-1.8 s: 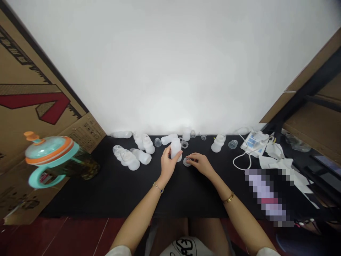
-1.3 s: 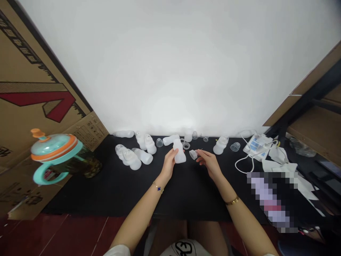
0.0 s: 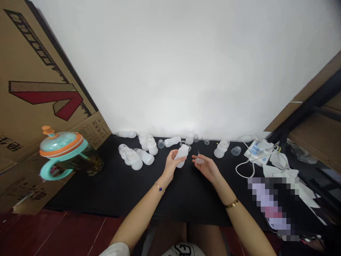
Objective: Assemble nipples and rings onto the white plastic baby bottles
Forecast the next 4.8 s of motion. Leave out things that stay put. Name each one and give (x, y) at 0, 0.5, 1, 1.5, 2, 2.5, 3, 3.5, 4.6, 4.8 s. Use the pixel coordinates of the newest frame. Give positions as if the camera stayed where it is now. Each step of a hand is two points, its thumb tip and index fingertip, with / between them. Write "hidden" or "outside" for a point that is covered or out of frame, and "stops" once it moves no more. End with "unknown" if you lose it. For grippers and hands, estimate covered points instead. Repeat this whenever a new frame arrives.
white plastic baby bottle: (182, 156) (182, 155) (184, 156) (188, 158) (189, 159) stops
translucent bottle top with thin spout: (199, 160) (197, 158) (198, 156) (203, 151) (200, 152) stops
left hand: (186, 157)/(180, 151) (185, 155)/(183, 152) (186, 156)/(184, 152) (191, 163)/(186, 155) (192, 165)/(188, 156) (193, 165)/(189, 157) (193, 165)/(189, 157) (193, 163)/(190, 158) (193, 161)/(191, 158) (192, 160)/(191, 158)
right hand: (198, 156)/(199, 155) (199, 154)/(197, 152) (202, 152)/(200, 151) (207, 150)/(207, 148) (204, 151)/(204, 148) (203, 151)/(202, 149) stops

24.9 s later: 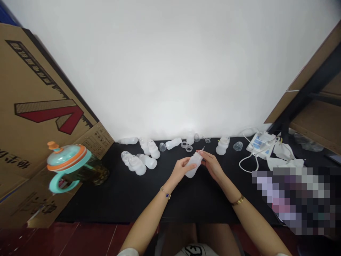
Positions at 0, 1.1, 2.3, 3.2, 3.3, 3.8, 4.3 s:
left hand: (197, 165)/(197, 159) (198, 165)/(197, 157) (198, 165)/(195, 158) (198, 165)/(197, 158) (198, 165)/(197, 158) (198, 165)/(196, 160) (191, 157)/(192, 156)
right hand: (201, 152)/(196, 151) (200, 152)/(196, 151) (200, 152)/(197, 152) (198, 155)/(196, 151) (198, 155)/(196, 151) (196, 155)/(195, 151) (195, 156)/(193, 151)

